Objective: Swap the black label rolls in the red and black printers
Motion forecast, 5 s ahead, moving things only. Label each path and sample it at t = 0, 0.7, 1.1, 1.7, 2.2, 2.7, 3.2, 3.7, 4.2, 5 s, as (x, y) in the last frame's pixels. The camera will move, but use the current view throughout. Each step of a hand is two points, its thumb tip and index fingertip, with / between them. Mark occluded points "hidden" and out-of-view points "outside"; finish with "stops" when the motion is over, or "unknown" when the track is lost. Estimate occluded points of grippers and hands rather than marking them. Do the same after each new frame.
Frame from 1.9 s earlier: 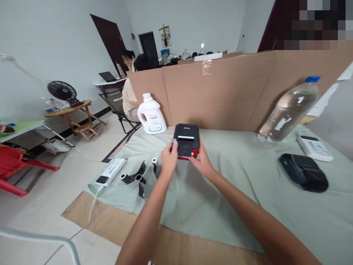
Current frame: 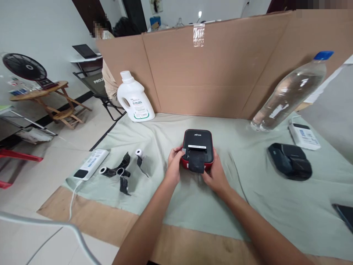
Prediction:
black label roll: hidden (200, 144) (200, 144) (201, 138) (201, 140) (196, 149) (196, 146) (138, 139) (125, 136) (137, 140)
left hand: (183, 150)/(183, 148) (185, 150)/(182, 149) (185, 139)/(187, 142) (195, 141)/(198, 138) (200, 136)/(201, 134) (196, 141)/(198, 142) (192, 142)/(191, 140) (136, 139)/(135, 142) (131, 138)/(124, 133) (136, 142)/(131, 142)

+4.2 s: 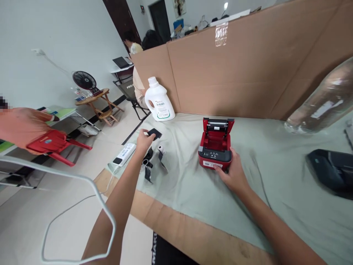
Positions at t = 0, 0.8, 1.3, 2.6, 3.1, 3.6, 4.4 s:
black label roll: (150, 135) (158, 140) stops
black label roll: (161, 152) (161, 152) (207, 160) (211, 149) (211, 148) (213, 151) hidden
left hand: (155, 136)/(150, 132) (159, 140)/(155, 140) (201, 164)/(203, 156) (208, 167)/(202, 157) (207, 165)/(210, 158) (205, 165)/(211, 161) (198, 158)/(193, 141)
right hand: (215, 166)/(229, 147) (215, 166)/(229, 146) (211, 166)/(210, 157) (218, 143)/(214, 139) (216, 146)/(215, 145) (229, 129)/(228, 131) (227, 146)/(228, 138)

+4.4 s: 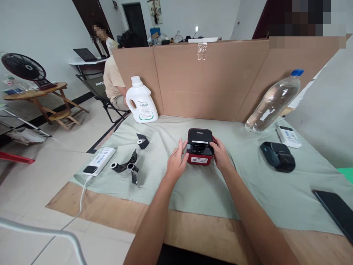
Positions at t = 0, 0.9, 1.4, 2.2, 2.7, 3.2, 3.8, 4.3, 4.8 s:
red and black label printer: (200, 146) (201, 147) (200, 147) (200, 147) (202, 147) (149, 126) (144, 129) stops
black label printer: (278, 156) (278, 156) (278, 156) (278, 156) (278, 156) (278, 156) (278, 156) (276, 158) (213, 148)
black label roll: (142, 141) (142, 141) (142, 141) (157, 165) stops
left hand: (188, 154)/(183, 138) (190, 153)/(189, 140) (165, 144)/(165, 136) (157, 167)/(157, 162) (191, 143)/(194, 138) (137, 124)/(139, 119) (127, 126)/(127, 123) (191, 204)/(200, 187) (192, 207)/(199, 188)
right hand: (210, 142)/(210, 136) (211, 142)/(209, 139) (216, 146)/(211, 142) (216, 145)/(210, 142) (207, 160)/(208, 143) (151, 136)/(158, 122) (150, 135)/(157, 125) (266, 151)/(290, 142) (205, 147)/(220, 135)

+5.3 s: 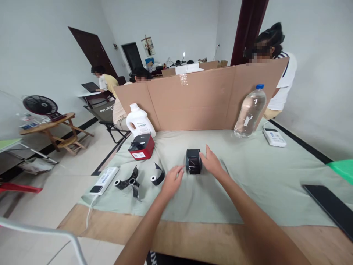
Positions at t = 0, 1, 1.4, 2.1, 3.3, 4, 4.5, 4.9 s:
black label roll: (121, 184) (121, 184) (121, 184) (121, 184) (121, 184) (116, 184) (174, 154) (193, 156)
black label roll: hidden hidden hidden (194, 160) (139, 167) (142, 172) stops
left hand: (182, 170)/(186, 166) (180, 163)/(185, 158) stops
right hand: (200, 152)/(205, 145) (200, 160)/(199, 153) (200, 160)/(199, 152) (199, 146)/(198, 141) (137, 165)/(137, 163) (116, 184)/(114, 182) (175, 149)/(177, 151) (195, 146)/(194, 146)

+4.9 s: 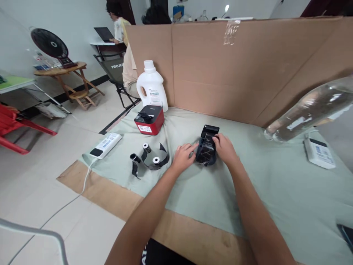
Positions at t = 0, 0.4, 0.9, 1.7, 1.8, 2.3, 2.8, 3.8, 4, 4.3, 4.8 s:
red and black label printer: (149, 120) (149, 120) (149, 120) (149, 120) (149, 120) (149, 120) (149, 120) (150, 120) (153, 121) (192, 128) (208, 147)
black label printer: (207, 149) (206, 149) (208, 148) (207, 151) (207, 149) (203, 148) (295, 167) (303, 175) stops
left hand: (194, 152)/(199, 144) (193, 155)/(203, 149) (193, 157)/(203, 150) (201, 162)/(204, 160) (200, 161)/(204, 159) (190, 149)/(189, 148) (197, 157)/(197, 152) (140, 117)/(140, 116) (143, 116)/(144, 116) (179, 131)/(179, 127) (196, 151)/(197, 143)
right hand: (214, 137)/(212, 137) (210, 140)/(209, 140) (209, 141)/(216, 129) (209, 144)/(209, 139) (209, 144)/(210, 139) (194, 153)/(206, 138) (286, 168)/(300, 154) unknown

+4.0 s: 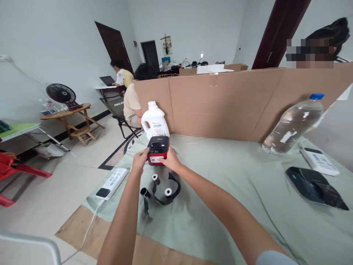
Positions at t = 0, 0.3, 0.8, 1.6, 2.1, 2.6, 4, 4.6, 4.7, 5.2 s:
red and black label printer: (158, 150) (197, 153) (215, 169) (217, 171) (217, 173) (218, 174) stops
black label roll: hidden hidden hidden hidden hidden hidden (219, 174) (215, 165) (216, 167) (217, 169)
left hand: (149, 148)/(150, 147) (187, 159)/(185, 154) (206, 176)/(204, 167) (209, 182)/(212, 177) (207, 182)/(210, 177) (208, 183)/(212, 179) (206, 179)/(209, 181) stops

